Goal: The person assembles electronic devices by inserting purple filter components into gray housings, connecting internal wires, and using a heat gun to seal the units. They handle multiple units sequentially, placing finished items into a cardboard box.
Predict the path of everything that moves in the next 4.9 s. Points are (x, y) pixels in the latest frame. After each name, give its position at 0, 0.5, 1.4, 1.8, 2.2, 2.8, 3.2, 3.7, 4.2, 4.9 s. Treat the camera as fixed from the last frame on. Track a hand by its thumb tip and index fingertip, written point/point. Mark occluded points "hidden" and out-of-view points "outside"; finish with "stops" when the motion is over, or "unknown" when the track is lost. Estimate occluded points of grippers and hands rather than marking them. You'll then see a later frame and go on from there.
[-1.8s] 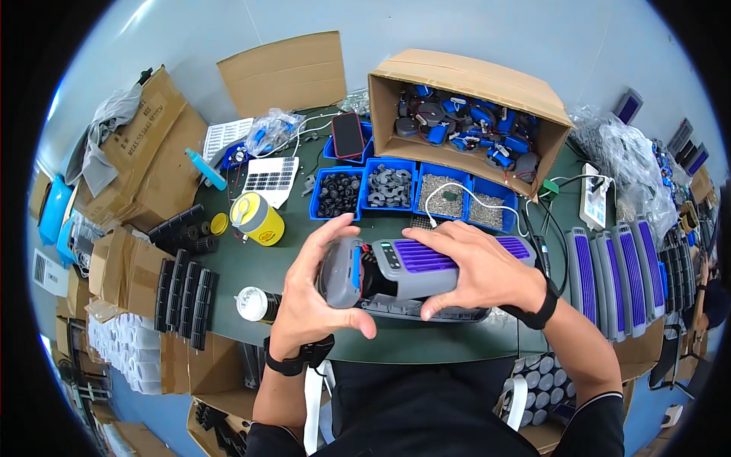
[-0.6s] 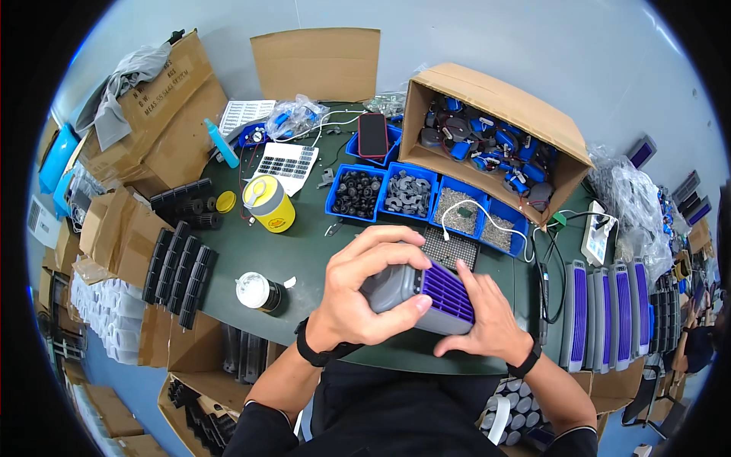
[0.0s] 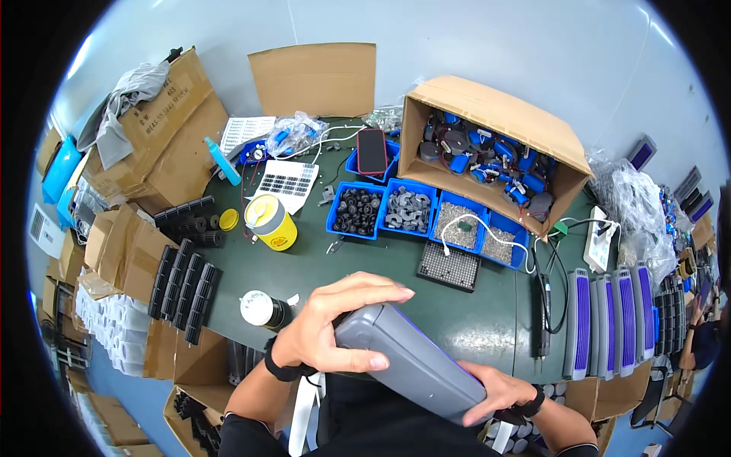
gray tower fan housing with purple grille: (411, 361) (427, 355) (444, 316) stops
left hand: (381, 361)/(398, 281) (357, 303)/(362, 274) (394, 263)/(387, 278) (398, 262)/(391, 273) (455, 243)/(451, 239) (454, 232)/(457, 233) (470, 252)/(470, 254) (453, 360)/(456, 344) (452, 367)/(453, 359) (440, 363)/(442, 361)
right hand: (461, 421)/(444, 360) (463, 433)/(511, 370) (509, 288)/(504, 287) (509, 287)/(508, 281) (522, 323)/(528, 301) (513, 326)/(522, 305) (517, 327)/(532, 308) (460, 364)/(460, 355) (457, 375)/(460, 371) (499, 347)/(505, 346)

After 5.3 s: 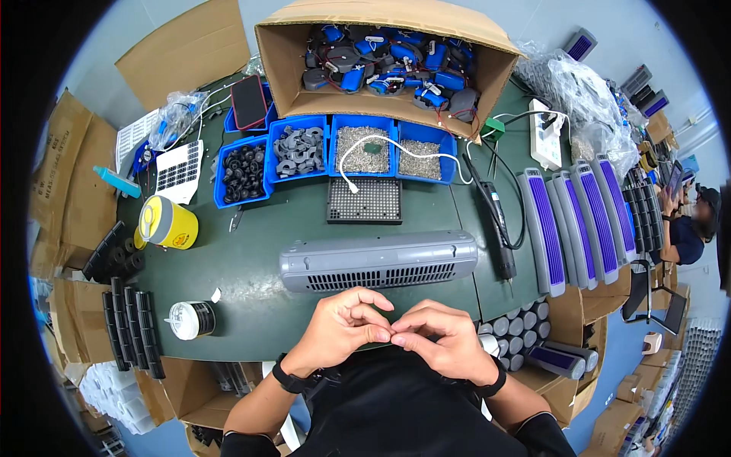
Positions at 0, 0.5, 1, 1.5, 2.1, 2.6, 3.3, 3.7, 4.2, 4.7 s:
left hand: (387, 329)/(387, 310) (374, 319)/(374, 312) (360, 319)/(364, 311) (357, 334)/(354, 304) (297, 312)/(287, 298) (282, 317)/(274, 302) (311, 302)/(299, 287) (303, 235)/(301, 216) (302, 236)/(326, 208) (291, 252)/(328, 216)
right hand: (398, 336)/(395, 325) (391, 318)/(389, 313) (399, 287)/(395, 283) (370, 337)/(360, 329) (331, 299)/(322, 292) (328, 286)/(322, 282) (320, 312)/(313, 300) (400, 228)/(400, 221) (412, 222)/(399, 213) (393, 229)/(373, 224)

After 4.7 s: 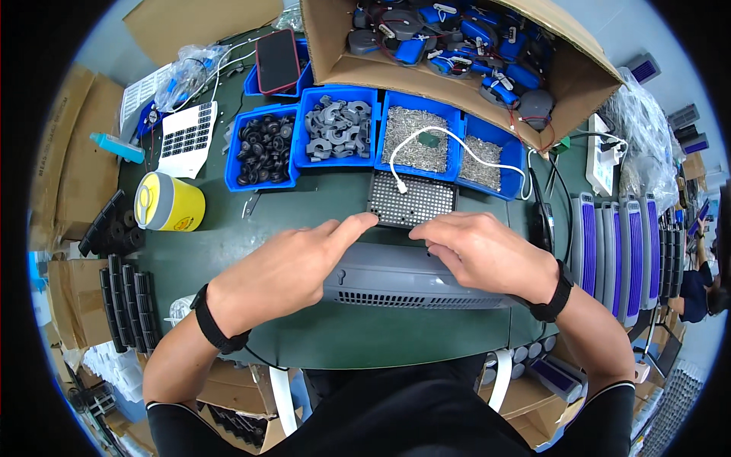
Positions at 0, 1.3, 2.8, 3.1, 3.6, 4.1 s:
gray tower fan housing with purple grille: (418, 278) (423, 295) (421, 290) (421, 290) (421, 290) (427, 285)
black corded electric screwdriver: (544, 228) (544, 228) (544, 228) (544, 228) (547, 247) (560, 248)
left hand: (318, 260)/(369, 222) (276, 371)/(307, 326) (452, 193)/(469, 168) (493, 254)/(510, 233) (489, 257)/(503, 233) (412, 347)/(468, 239)
right hand: (444, 248)/(422, 238) (502, 322)/(496, 300) (525, 281)/(541, 252) (522, 283)/(537, 253) (525, 276)/(550, 245) (541, 273)/(564, 243)

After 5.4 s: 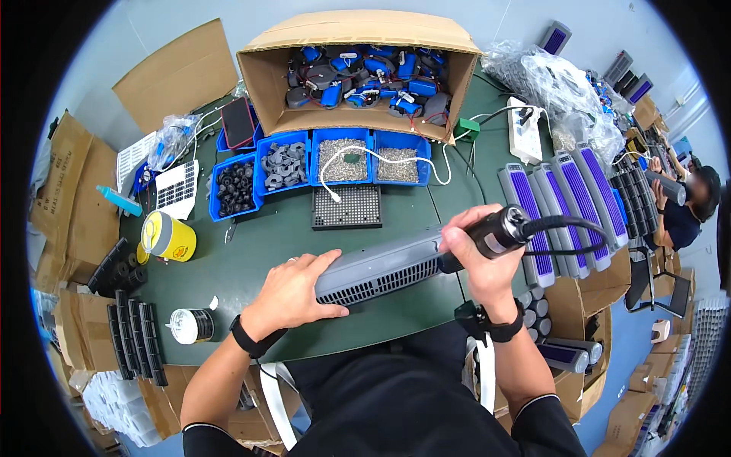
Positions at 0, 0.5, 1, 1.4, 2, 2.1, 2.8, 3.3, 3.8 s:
gray tower fan housing with purple grille: (377, 271) (375, 272) (398, 264) (394, 266) (399, 266) (399, 267) (411, 261) (420, 256) (424, 255)
black corded electric screwdriver: (484, 240) (480, 244) (485, 262) (441, 241) (447, 257) (443, 262) (437, 290) (366, 310) (360, 280)
left hand: (343, 313)/(334, 253) (342, 314)/(335, 255) (383, 304)/(371, 246) (382, 304)/(370, 246) (383, 304)/(373, 246) (382, 304)/(373, 247) (381, 272)/(373, 229) (363, 265)/(354, 246) (359, 263)/(352, 245)
right hand: (434, 251)/(454, 233) (431, 252)/(453, 240) (473, 272)/(472, 242) (398, 251)/(416, 237) (396, 267)/(421, 247) (391, 271)/(415, 251) (444, 302)/(448, 255) (352, 314)/(376, 281) (330, 294)/(351, 266)

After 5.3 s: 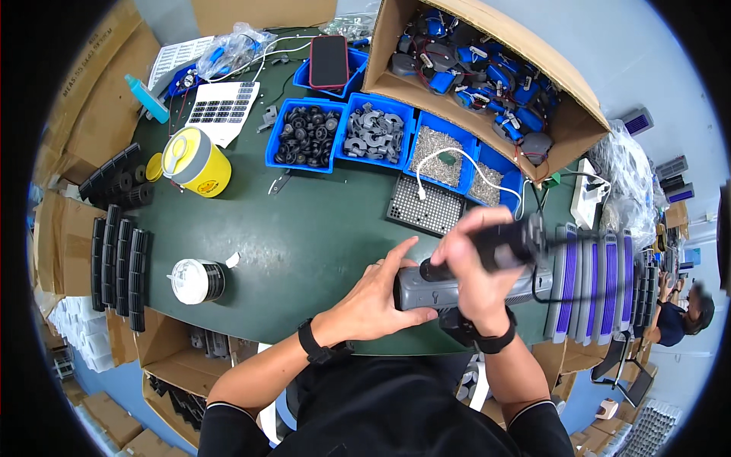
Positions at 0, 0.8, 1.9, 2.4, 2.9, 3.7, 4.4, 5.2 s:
gray tower fan housing with purple grille: (468, 288) (458, 294) (444, 300) (441, 300) (422, 301) (421, 300) (425, 306) (422, 300)
black corded electric screwdriver: (488, 249) (488, 281) (526, 265) (506, 273) (560, 267) (542, 274) (535, 273) (529, 264)
left hand: (431, 320)/(414, 239) (431, 325)/(418, 245) (397, 334)/(389, 243) (395, 333)/(392, 246) (365, 333)/(361, 240) (362, 334)/(361, 243) (338, 330)/(343, 270) (318, 257)/(338, 266)
right hand: (442, 255)/(464, 233) (420, 297)/(452, 259) (496, 259)/(513, 238) (456, 266)/(483, 252) (552, 255)/(555, 240) (514, 258)/(534, 253) (535, 257)/(548, 234) (493, 319)/(495, 271)

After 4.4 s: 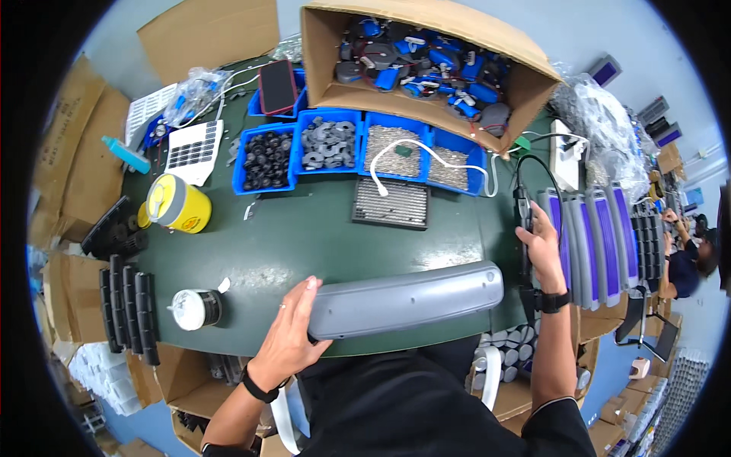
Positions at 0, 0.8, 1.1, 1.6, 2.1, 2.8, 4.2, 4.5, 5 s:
gray tower fan housing with purple grille: (405, 299) (401, 293) (400, 292) (400, 291) (585, 370) (553, 377) hidden hidden hidden
black corded electric screwdriver: (524, 246) (511, 238) (511, 238) (511, 238) (511, 238) (511, 238) (511, 238) (511, 238) hidden
left hand: (330, 335)/(315, 277) (294, 269)/(319, 275) (297, 268)/(323, 277) (294, 265)/(321, 279) (427, 347)/(439, 320) (408, 331)/(417, 313) (230, 288)/(203, 241) (138, 393)/(125, 368) (112, 435)/(113, 437)
right hand: (520, 229)/(529, 204) (477, 301)/(474, 252) (478, 302)/(477, 252) (484, 302)/(479, 255) (627, 410)/(640, 367) (542, 383)/(557, 390) (456, 341)/(460, 328) (358, 369)/(348, 343) (319, 356)/(287, 302)

